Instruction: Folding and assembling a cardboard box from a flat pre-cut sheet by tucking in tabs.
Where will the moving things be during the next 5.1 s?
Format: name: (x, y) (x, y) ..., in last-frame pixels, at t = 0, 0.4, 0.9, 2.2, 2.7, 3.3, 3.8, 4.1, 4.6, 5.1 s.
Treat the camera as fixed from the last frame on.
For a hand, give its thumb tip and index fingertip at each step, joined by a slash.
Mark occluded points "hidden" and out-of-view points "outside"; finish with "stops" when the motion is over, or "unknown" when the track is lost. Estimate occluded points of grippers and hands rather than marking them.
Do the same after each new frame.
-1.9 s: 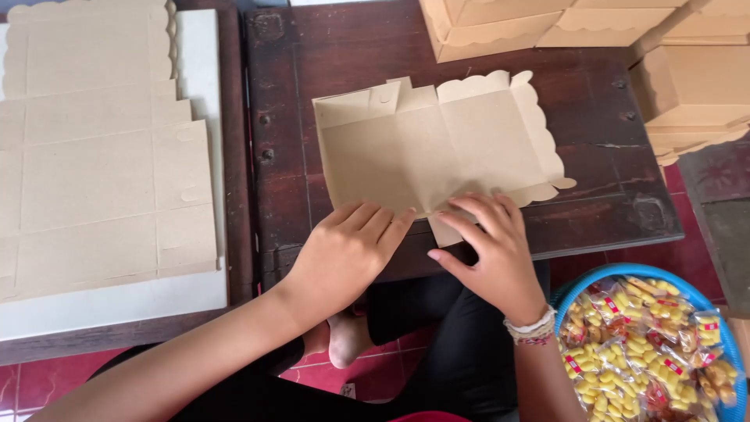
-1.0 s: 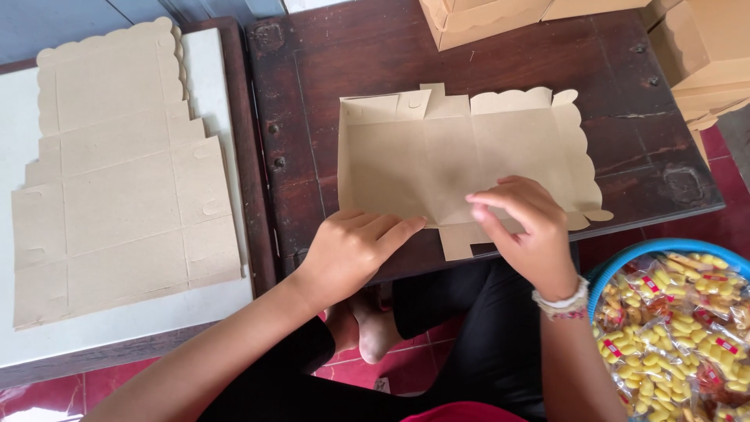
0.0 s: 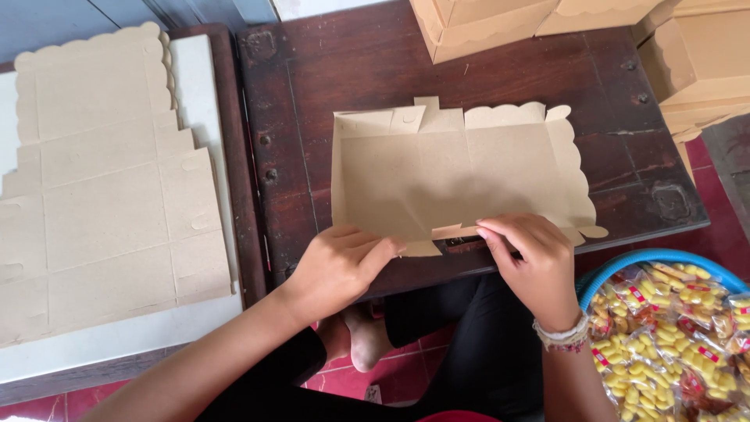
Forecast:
brown cardboard box with scalloped lid: (455, 175) (465, 162) (431, 158) (403, 150) (366, 169) (359, 165) (348, 169) stops
left hand: (385, 247)/(401, 248) (384, 242)/(399, 249) (400, 258)/(397, 259) (419, 241)/(424, 225) (414, 238)/(392, 240) (408, 223)/(398, 232) (395, 235)/(380, 242) (386, 226)/(391, 226) (368, 229)/(390, 224) (373, 230)/(391, 227)
right hand: (483, 223)/(479, 225) (460, 223)/(451, 232) (429, 231)/(424, 265) (421, 232)/(417, 248) (421, 243)/(419, 255) (426, 243)/(406, 252) (408, 247)/(408, 263) (407, 249)/(407, 262) stops

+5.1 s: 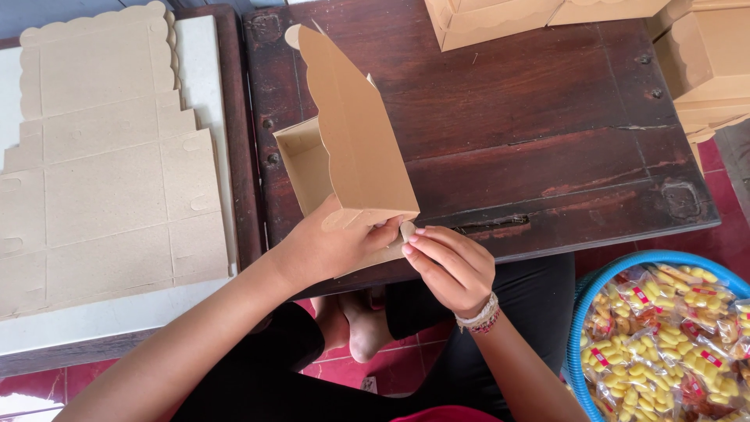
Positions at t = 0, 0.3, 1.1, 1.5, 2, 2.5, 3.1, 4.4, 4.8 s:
left hand: (374, 219)/(393, 217) (375, 220)/(389, 224) (396, 220)/(401, 218) (408, 221)/(396, 235) (402, 213)/(388, 223) (402, 216)/(386, 228) (395, 216)/(384, 226) (398, 222)/(396, 224) (397, 224)/(395, 228)

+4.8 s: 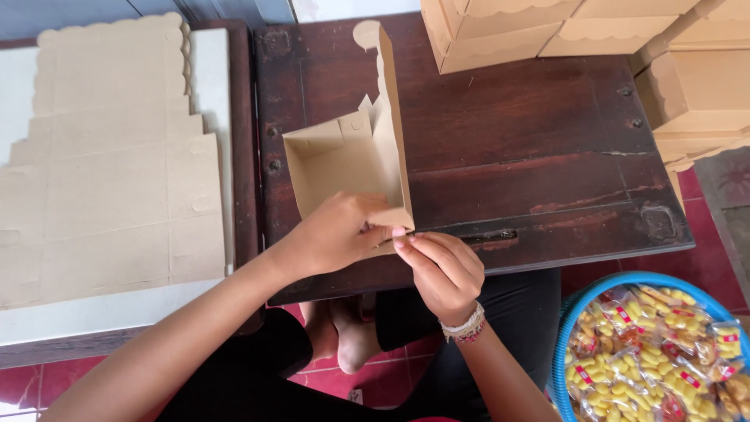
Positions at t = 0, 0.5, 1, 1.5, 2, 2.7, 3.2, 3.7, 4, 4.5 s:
brown cardboard box with scalloped lid: (357, 166) (356, 162) (355, 158) (374, 157) (356, 171) (381, 167) (345, 158) (316, 152) (337, 139) (337, 121)
left hand: (392, 229)/(389, 234) (391, 230)/(388, 238) (391, 222)/(385, 229) (389, 252)/(401, 232) (358, 238)/(372, 236) (285, 181)/(331, 164) (245, 207)/(140, 188) (381, 208)/(411, 225) (375, 219)/(387, 228) (333, 196)/(330, 199)
right hand: (403, 237)/(395, 246) (405, 233)/(402, 248) (405, 226)/(397, 238) (405, 227)/(421, 231) (391, 238)/(403, 240) (442, 210)/(451, 197) (415, 221)/(424, 225) (397, 252)/(378, 222) (398, 201)/(391, 176) (381, 178)/(389, 188)

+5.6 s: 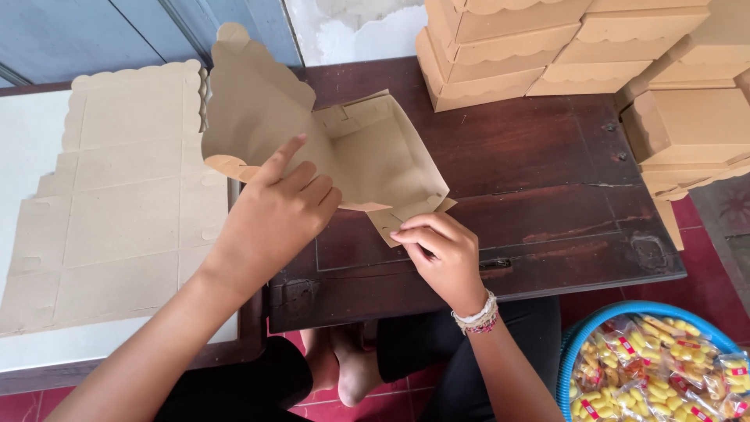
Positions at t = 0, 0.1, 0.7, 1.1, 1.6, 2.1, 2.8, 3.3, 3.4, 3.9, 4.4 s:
brown cardboard box with scalloped lid: (337, 150) (341, 145) (354, 129) (352, 130) (355, 130) (354, 130) (350, 128) (356, 127) (347, 127) (258, 147) (321, 138)
left hand: (316, 192)/(316, 203) (326, 189)/(328, 197) (356, 175)/(348, 190) (361, 183)/(352, 191) (372, 188)/(366, 189) (367, 193)/(370, 191) (366, 190)/(365, 190) (371, 186)/(369, 185) (362, 187)/(359, 188) (287, 199)/(285, 203) (339, 205)/(340, 207)
right hand: (402, 226)/(398, 239) (398, 227)/(394, 243) (371, 211)/(382, 229) (365, 211)/(377, 227) (367, 205)/(375, 220) (368, 208)/(377, 224) (365, 207)/(375, 218) (369, 205)/(374, 216) (362, 204)/(368, 217) (297, 246)/(279, 249) (374, 229)/(365, 225)

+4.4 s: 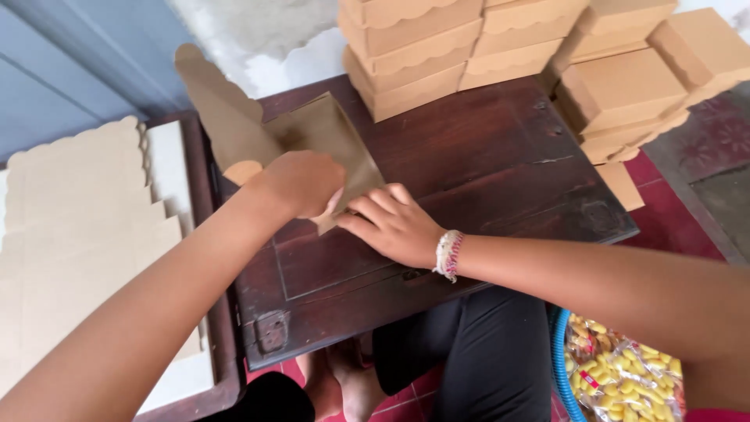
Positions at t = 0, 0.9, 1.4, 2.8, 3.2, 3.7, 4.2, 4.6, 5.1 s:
brown cardboard box with scalloped lid: (293, 143) (336, 132) (334, 133) (336, 132) (340, 130) (343, 132) (341, 130) (334, 157) (332, 176)
left hand: (320, 206)/(321, 209) (348, 188)/(350, 185) (354, 192)/(351, 194) (361, 197)/(360, 200) (366, 196)/(365, 195) (366, 189)/(364, 194) (358, 201)/(363, 199) (307, 221)/(311, 231) (255, 178)/(284, 181)
right hand: (350, 223)/(341, 221) (353, 213)/(364, 223) (356, 213)/(361, 223) (355, 209)/(362, 216) (358, 208)/(364, 214) (358, 202)/(359, 209) (377, 193)/(400, 188) (430, 166)/(439, 167) (434, 66)/(418, 66)

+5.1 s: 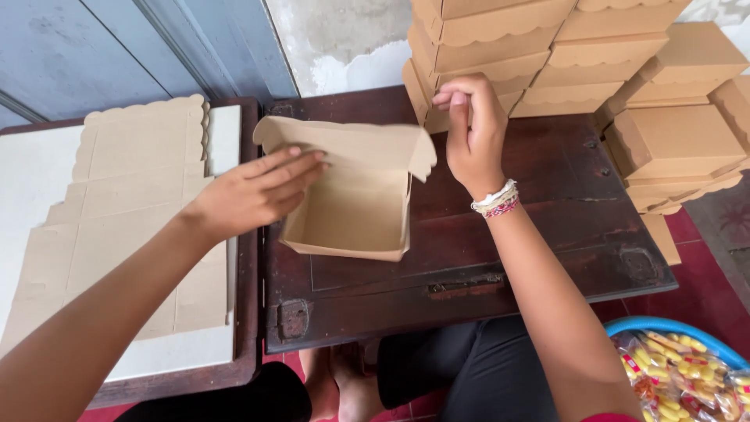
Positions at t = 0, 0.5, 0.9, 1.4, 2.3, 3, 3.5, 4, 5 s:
brown cardboard box with scalloped lid: (349, 190) (345, 149) (340, 124) (339, 124) (348, 110) (342, 121) (343, 124) (346, 134) (346, 135)
left hand: (275, 187)/(303, 192) (371, 176)/(375, 130) (374, 134)/(380, 131) (356, 125)/(368, 130) (374, 132)/(374, 121) (377, 140)/(369, 133) (374, 138)/(378, 126) (370, 137)/(375, 132) (370, 138)/(373, 131)
right hand: (462, 94)/(445, 92) (400, 174)/(359, 142) (371, 145)/(374, 116) (366, 152)/(387, 163) (391, 136)/(399, 148) (399, 138)/(414, 151) (399, 135)/(412, 147) stops

